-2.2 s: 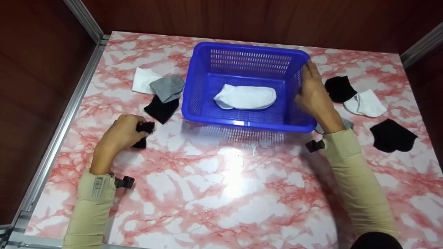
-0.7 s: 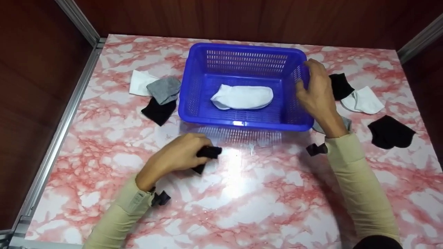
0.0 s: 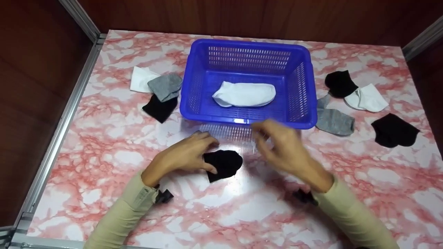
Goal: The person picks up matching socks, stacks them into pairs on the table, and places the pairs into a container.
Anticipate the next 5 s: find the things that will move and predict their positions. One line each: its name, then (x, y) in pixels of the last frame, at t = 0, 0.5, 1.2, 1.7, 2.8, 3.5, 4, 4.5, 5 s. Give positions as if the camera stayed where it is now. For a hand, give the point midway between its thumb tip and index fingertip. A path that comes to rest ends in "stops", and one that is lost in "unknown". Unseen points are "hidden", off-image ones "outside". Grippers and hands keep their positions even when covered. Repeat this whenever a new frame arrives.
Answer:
black ankle sock: (223, 164) (224, 166) (234, 161) (236, 164) (235, 163) (235, 161) (238, 161) (236, 155) (239, 158)
left hand: (221, 157) (222, 162) (230, 162) (229, 160) (242, 149) (233, 151) (235, 157) (224, 155) (226, 144)
right hand: (257, 130) (231, 160) (244, 154) (247, 155) (249, 149) (257, 152) (253, 154) (259, 150) (265, 155)

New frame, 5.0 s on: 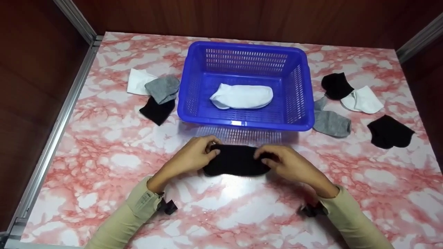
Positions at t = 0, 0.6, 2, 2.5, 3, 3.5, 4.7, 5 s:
left hand: (223, 146) (225, 151) (229, 153) (231, 133) (222, 109) (214, 88) (202, 68) (194, 70)
right hand: (263, 157) (268, 155) (275, 158) (293, 143) (337, 121) (369, 112) (398, 117) (399, 120)

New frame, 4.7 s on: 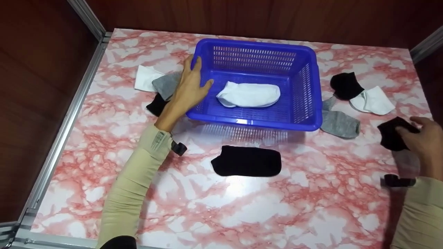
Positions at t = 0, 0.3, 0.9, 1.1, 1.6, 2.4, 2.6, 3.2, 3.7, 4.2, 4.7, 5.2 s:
black ankle sock: (396, 133) (396, 134) (393, 134) (395, 131) (385, 126) (336, 140) (317, 144) (279, 160) (264, 164) (265, 163) (262, 169) (257, 170)
left hand: (209, 65) (201, 67) (201, 68) (201, 68) (202, 68) (210, 65) (218, 69) (254, 129) (255, 153) (257, 152) (254, 153) (253, 151)
right hand: (410, 118) (411, 122) (406, 125) (408, 121) (398, 114) (347, 123) (330, 128) (289, 148) (275, 150) (277, 146) (273, 155) (267, 164)

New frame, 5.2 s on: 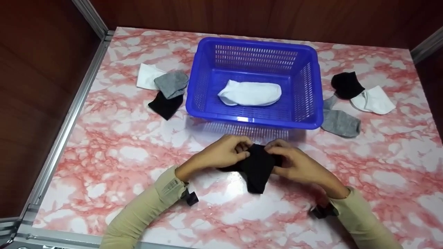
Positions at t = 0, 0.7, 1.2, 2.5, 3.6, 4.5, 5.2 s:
black ankle sock: (235, 167) (235, 167) (235, 167) hidden hidden (251, 161) (248, 157)
black ankle sock: (259, 166) (264, 159) (254, 155) (250, 158) (252, 159) (252, 153) (251, 150)
left hand: (254, 149) (245, 140) (236, 142) (228, 152) (236, 147) (232, 146) (232, 141)
right hand: (268, 162) (275, 158) (279, 151) (281, 152) (285, 155) (283, 155) (283, 150)

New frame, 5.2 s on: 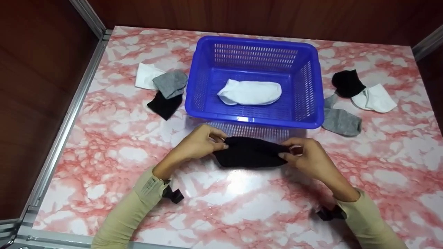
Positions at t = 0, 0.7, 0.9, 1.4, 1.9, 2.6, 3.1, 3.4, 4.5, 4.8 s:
black ankle sock: (248, 160) (253, 154) (256, 152) (255, 141) (257, 132) hidden hidden hidden hidden hidden
black ankle sock: (251, 150) (256, 144) (258, 142) (257, 131) (258, 122) (259, 108) (257, 97) (257, 92) (255, 83) (254, 78)
left hand: (232, 141) (233, 134) (233, 132) (233, 121) (239, 111) (241, 97) (244, 83) (245, 79) (249, 72) (246, 68)
right hand: (283, 150) (292, 141) (294, 138) (297, 127) (296, 118) (296, 97) (290, 83) (289, 79) (281, 65) (282, 65)

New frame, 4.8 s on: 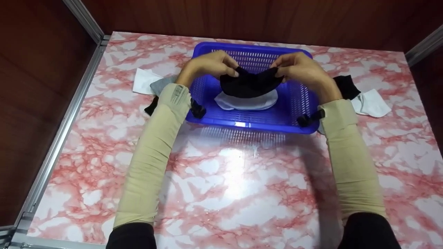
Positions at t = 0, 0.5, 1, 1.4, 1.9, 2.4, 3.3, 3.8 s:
black ankle sock: (250, 84) (247, 90) (248, 94) stops
left hand: (242, 73) (232, 77) (232, 84) (230, 92) (228, 90) (229, 89) (231, 74) (229, 54)
right hand: (277, 71) (272, 81) (274, 89) (276, 91) (277, 94) (278, 94) (281, 74) (293, 67)

